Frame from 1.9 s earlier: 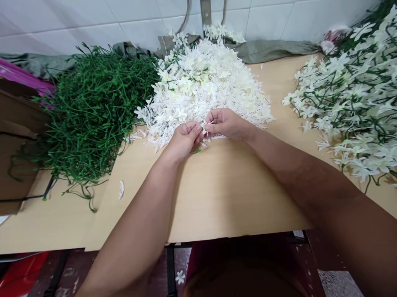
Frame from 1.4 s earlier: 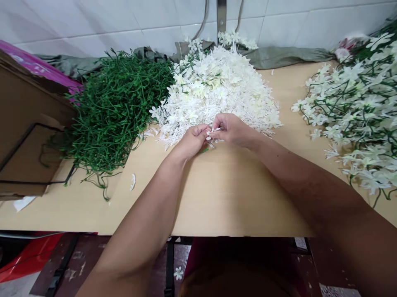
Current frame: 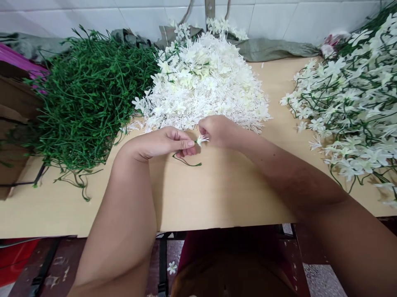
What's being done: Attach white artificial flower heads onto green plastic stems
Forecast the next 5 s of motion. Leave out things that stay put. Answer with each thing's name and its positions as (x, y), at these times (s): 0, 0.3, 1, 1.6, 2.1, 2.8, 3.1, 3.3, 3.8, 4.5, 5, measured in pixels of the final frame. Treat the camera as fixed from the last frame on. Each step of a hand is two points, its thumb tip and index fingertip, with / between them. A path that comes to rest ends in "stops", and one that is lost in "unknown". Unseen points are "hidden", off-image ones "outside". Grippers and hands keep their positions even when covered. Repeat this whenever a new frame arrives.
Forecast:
forked green plastic stem: (184, 160) (194, 172) (212, 185) (212, 185) (212, 185) (212, 185) (212, 185) (212, 185) (212, 185) (203, 178) (201, 131)
white artificial flower head: (202, 140) (212, 149) (223, 154) (223, 154) (223, 154) (223, 154) (223, 154) (223, 154) (224, 157) (225, 160) (207, 130)
small white flower piece: hidden hidden (206, 126) (201, 119) (198, 119) (200, 113) (197, 112) (197, 112) (200, 171) hidden hidden
left hand: (198, 151)/(197, 153) (212, 160)/(210, 162) (206, 129)/(200, 130) (201, 120)/(197, 122) (200, 115)/(194, 120) (201, 116)/(194, 116) (200, 115)/(193, 117) (196, 115)/(191, 118) (184, 113)/(185, 117) (204, 162)/(199, 159) (208, 121)/(203, 116)
right hand: (207, 138)/(203, 137) (206, 118)/(206, 119) (206, 124)/(207, 125) (201, 118)/(202, 119) (198, 118)/(200, 119) (195, 113)/(202, 111) (191, 114)/(198, 109) (193, 112)/(202, 108) (204, 169)/(202, 170) (201, 113)/(207, 110) (205, 112)/(212, 106)

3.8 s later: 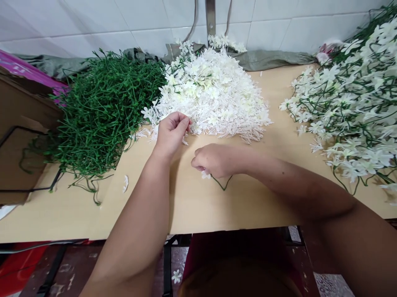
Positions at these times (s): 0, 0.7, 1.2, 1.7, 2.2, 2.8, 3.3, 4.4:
forked green plastic stem: (223, 187) (207, 180) (205, 136) (204, 141) (203, 135) (204, 138) stops
white artificial flower head: (228, 160) (228, 163) (211, 136) (216, 145) (212, 132) (221, 138) (218, 132) (219, 137)
white artificial flower head: hidden hidden (213, 117) (215, 119) (213, 118) (207, 118) (202, 113) (205, 118)
left hand: (189, 120)/(191, 124) (209, 165)/(204, 163) (212, 127)/(207, 123) (216, 122)/(206, 126) (210, 118)/(202, 120) (212, 120)/(204, 123) (207, 121)/(197, 120) (207, 124)/(200, 123)
right hand: (209, 172)/(207, 173) (205, 120)/(211, 117) (209, 119)/(215, 113) (208, 123)/(217, 117) (210, 118)/(215, 120) (201, 118)/(210, 117) (202, 114)/(211, 111) (203, 116)/(205, 114)

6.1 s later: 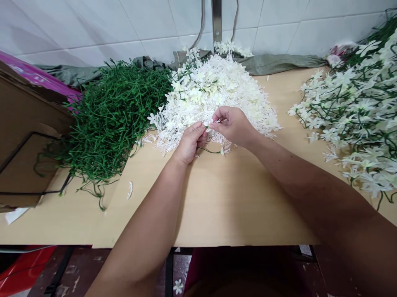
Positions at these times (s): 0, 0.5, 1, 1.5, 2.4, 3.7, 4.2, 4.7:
left hand: (212, 124)/(202, 136) (215, 122)/(204, 135) (215, 123)/(204, 137) (213, 128)/(202, 138) (216, 132)/(207, 138) (215, 125)/(208, 133) (214, 126)/(217, 134) (218, 131)/(220, 140)
right hand: (205, 129)/(214, 124) (201, 126)/(214, 124) (201, 131)/(215, 126) (202, 132)/(211, 130) (202, 138)/(212, 132) (204, 130)/(215, 125) unknown

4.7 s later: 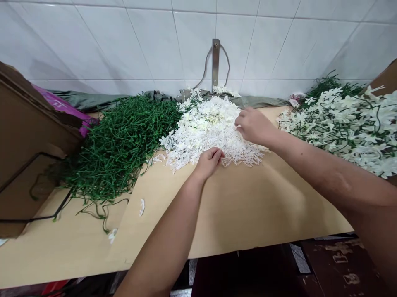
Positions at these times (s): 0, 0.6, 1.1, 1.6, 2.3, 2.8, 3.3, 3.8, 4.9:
green sprig with white flowers: hidden (273, 162) (267, 164) (290, 127) hidden hidden hidden hidden hidden
thin white flower piece: hidden hidden hidden hidden hidden (241, 119) (212, 142) (211, 144) (209, 149)
right hand: (237, 127)/(237, 126) (272, 161)/(275, 158) (265, 163)/(268, 156) (294, 134)/(290, 120) (237, 134)/(236, 133) (239, 122)/(238, 121) (216, 141)/(212, 138) (215, 145)/(212, 145) (209, 108)/(205, 116)

